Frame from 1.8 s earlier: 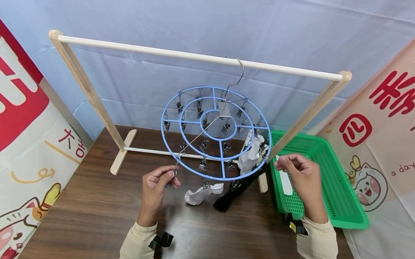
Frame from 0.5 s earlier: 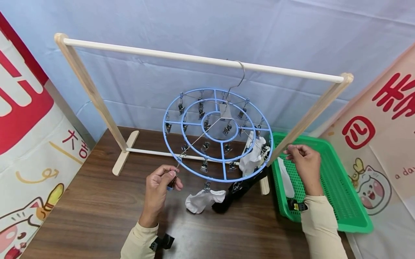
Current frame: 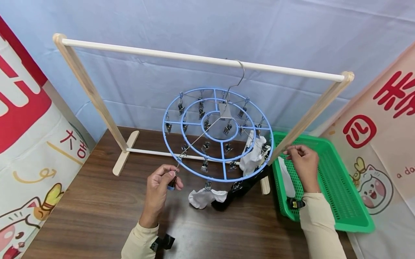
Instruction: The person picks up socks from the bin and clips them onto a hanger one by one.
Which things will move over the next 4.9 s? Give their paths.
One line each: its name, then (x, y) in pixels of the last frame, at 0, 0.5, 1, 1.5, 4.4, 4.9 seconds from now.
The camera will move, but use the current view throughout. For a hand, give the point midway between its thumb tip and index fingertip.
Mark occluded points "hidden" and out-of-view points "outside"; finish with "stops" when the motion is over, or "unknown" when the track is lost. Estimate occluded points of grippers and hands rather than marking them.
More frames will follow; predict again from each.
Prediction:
white sock: (287, 181) (287, 181) (287, 181) (287, 181) (284, 166) (285, 165)
right hand: (293, 147) (298, 147) (296, 148) (291, 152) (293, 182) (294, 166)

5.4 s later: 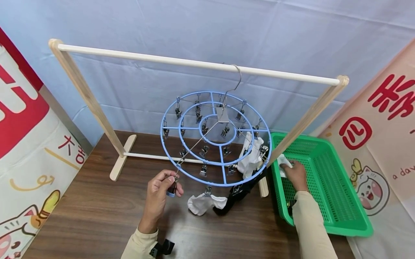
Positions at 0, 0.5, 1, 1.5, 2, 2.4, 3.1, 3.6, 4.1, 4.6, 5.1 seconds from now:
white sock: (284, 165) (283, 169) (283, 171) (284, 173) (286, 173) (286, 177) (291, 170) (289, 167) (290, 164) (290, 163) (294, 161)
right hand: (288, 163) (290, 172) (289, 172) (291, 178) (295, 173) (288, 172) (299, 166) (293, 156) (296, 149) (299, 152) (306, 150)

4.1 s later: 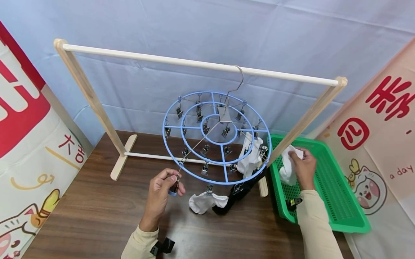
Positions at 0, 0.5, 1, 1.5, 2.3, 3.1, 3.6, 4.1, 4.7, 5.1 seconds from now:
white sock: (289, 164) (290, 162) (293, 160) (294, 163) (279, 181) (247, 201) (236, 205) (226, 208) (211, 208) (203, 207)
left hand: (182, 176) (183, 175) (183, 175) (185, 175) (192, 179) stops
right hand: (296, 149) (298, 152) (305, 150) (308, 153) (285, 167) (251, 191) (239, 195) (229, 199) (214, 200) (206, 200)

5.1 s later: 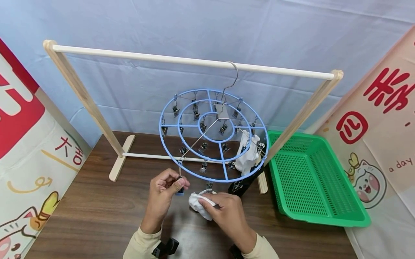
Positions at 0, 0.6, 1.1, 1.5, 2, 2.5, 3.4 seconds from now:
white sock: (201, 206) (193, 206) (192, 206) (192, 208) (187, 207) stops
right hand: (204, 198) (197, 198) (196, 197) stops

